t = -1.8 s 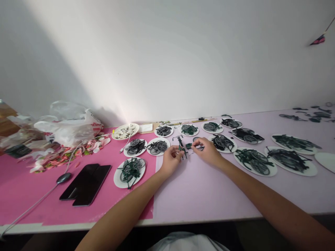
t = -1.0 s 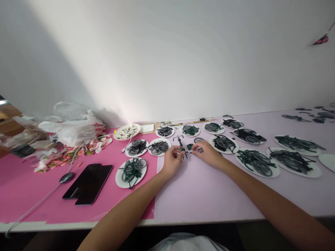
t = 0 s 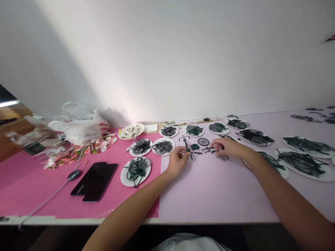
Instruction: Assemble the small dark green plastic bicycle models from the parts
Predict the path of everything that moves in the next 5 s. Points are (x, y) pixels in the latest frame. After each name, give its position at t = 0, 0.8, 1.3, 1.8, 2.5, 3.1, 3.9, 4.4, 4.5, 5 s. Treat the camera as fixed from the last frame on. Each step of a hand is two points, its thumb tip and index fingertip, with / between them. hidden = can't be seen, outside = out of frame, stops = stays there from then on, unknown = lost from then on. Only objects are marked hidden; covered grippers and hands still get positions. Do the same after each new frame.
curved dark green fender piece: (227, 156) (227, 156) (227, 156) (227, 156) (227, 156) (227, 156) (227, 156) (227, 156) (227, 156) (213, 151)
right hand: (216, 155)/(210, 149) (200, 149)/(200, 149) (193, 155)/(192, 153) (194, 152)/(195, 153) (194, 154)/(193, 155) (192, 156)/(191, 158) (209, 147)/(210, 147) (219, 153)/(216, 151) (218, 154)/(217, 153) (207, 145)/(207, 148)

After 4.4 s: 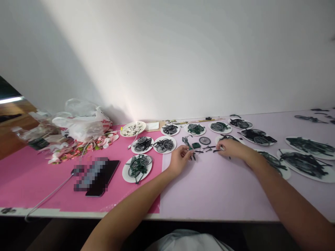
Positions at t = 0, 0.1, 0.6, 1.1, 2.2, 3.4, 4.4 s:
curved dark green fender piece: (229, 158) (229, 158) (215, 150) (210, 157) (197, 152) (197, 152) (203, 160)
left hand: (194, 151)/(191, 151) (194, 150)/(191, 151) (194, 150)/(191, 151) (191, 145)/(187, 147) (191, 143)/(185, 147) (188, 144)/(183, 147) (192, 147)/(186, 150)
right hand: (220, 152)/(218, 151) (220, 153)/(218, 152) (208, 144)/(209, 147) (204, 151)/(204, 151) (191, 155)/(197, 159) (192, 156)/(195, 158) (206, 162)/(209, 161)

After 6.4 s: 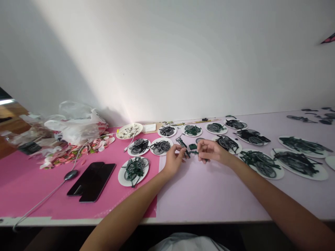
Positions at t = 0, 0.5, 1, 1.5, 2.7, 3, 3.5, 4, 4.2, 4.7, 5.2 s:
curved dark green fender piece: (194, 153) (191, 157) (191, 159) (190, 157) hidden hidden hidden hidden hidden hidden hidden
left hand: (187, 147)/(183, 150) (189, 151)/(185, 153) stops
right hand: (198, 155)/(199, 151) (193, 163)/(196, 160) (193, 163)/(195, 161) (193, 156)/(194, 156) (191, 155)/(194, 157) (191, 155)/(194, 158) (192, 155)/(194, 158) (192, 154)/(194, 157) (191, 155)/(194, 158) (189, 158)/(195, 157) (189, 159)/(190, 154)

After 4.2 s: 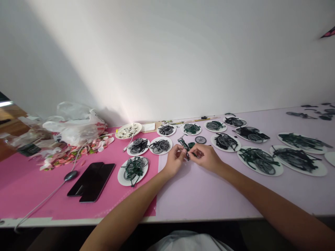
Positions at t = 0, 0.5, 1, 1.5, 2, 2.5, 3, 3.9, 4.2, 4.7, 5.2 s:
right hand: (190, 153)/(193, 156) (188, 157)/(194, 155) (188, 157)/(189, 153) (185, 163)/(194, 153) (187, 162)/(193, 153) (188, 160)/(192, 154) (189, 159)/(195, 156) (198, 148)/(191, 148) (195, 144)/(197, 145) (207, 143)/(203, 144) (211, 146)/(203, 144)

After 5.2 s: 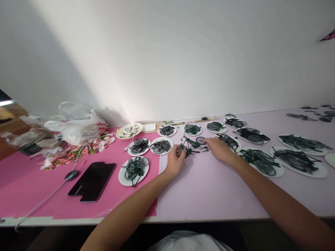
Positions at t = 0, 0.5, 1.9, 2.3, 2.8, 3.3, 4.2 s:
small thin screwdriver: (205, 150) (205, 150) hidden hidden hidden (193, 149) (193, 148)
right hand: (211, 147)/(203, 144) (204, 137)/(202, 138) (191, 148)/(189, 149) (191, 149)/(188, 149) (192, 150)/(192, 149) (193, 148)/(197, 153) (193, 149)/(196, 153)

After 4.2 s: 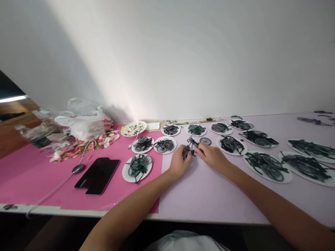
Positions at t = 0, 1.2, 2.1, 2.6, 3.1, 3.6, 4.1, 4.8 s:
small thin screwdriver: (197, 149) (196, 150) (198, 149) (203, 150) (208, 151) (209, 152) hidden hidden
right hand: (196, 150)/(200, 153) (196, 153)/(197, 151) (197, 150)/(202, 156) (198, 148)/(203, 157) (205, 144)/(209, 151) (208, 147)/(206, 149) (199, 147)/(197, 149) (199, 146)/(197, 145)

